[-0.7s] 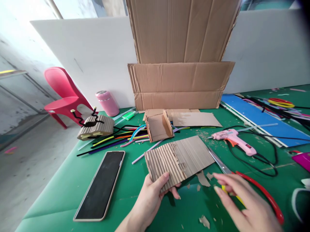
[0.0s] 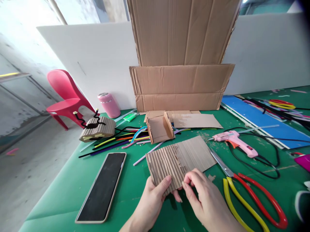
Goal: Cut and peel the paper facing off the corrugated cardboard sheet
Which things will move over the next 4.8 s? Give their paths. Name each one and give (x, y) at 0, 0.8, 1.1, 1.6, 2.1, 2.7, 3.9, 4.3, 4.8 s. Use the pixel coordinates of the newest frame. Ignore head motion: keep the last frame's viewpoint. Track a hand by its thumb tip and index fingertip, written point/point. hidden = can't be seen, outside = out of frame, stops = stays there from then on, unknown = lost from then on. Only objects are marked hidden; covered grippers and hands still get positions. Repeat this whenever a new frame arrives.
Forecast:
partly peeled corrugated cardboard sheet: (180, 163) (178, 162) (173, 159) (178, 162) (177, 161) stops
left hand: (172, 176)/(177, 179) (170, 176)/(175, 178) (165, 175)/(165, 167) (167, 178)/(164, 159) (166, 173)/(161, 159) (166, 172)/(162, 158) (165, 171)/(160, 159) (166, 174)/(165, 162) (165, 172)/(162, 160)
right hand: (186, 184)/(187, 189) (188, 179)/(188, 177) (188, 179)/(188, 176) (192, 183)/(193, 190) (195, 171)/(197, 179) (186, 178)/(185, 178) (187, 177)/(184, 172) (183, 175)/(185, 181) (195, 171)/(191, 160)

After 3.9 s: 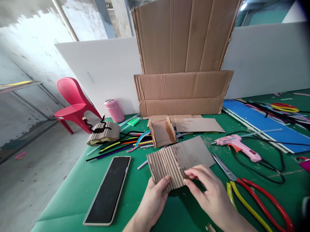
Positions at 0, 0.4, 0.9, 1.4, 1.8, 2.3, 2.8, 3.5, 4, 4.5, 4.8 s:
left hand: (168, 175)/(164, 163) (170, 177)/(168, 165) (168, 175)/(165, 164) (170, 178)/(166, 163) (173, 179)/(170, 166) (171, 177)/(168, 165) (170, 177)/(167, 165) (173, 179)/(165, 167) (172, 177)/(168, 168) (173, 177)/(169, 166) (173, 178)/(166, 164)
right hand: (190, 180)/(187, 175) (186, 179)/(189, 184) (198, 175)/(194, 164) (187, 171)/(183, 171) (184, 171)/(185, 175) (186, 169)/(185, 166) (186, 174)/(185, 178) (187, 159)/(187, 164) (199, 158)/(196, 152) (195, 158)/(191, 157) (188, 173)/(188, 177)

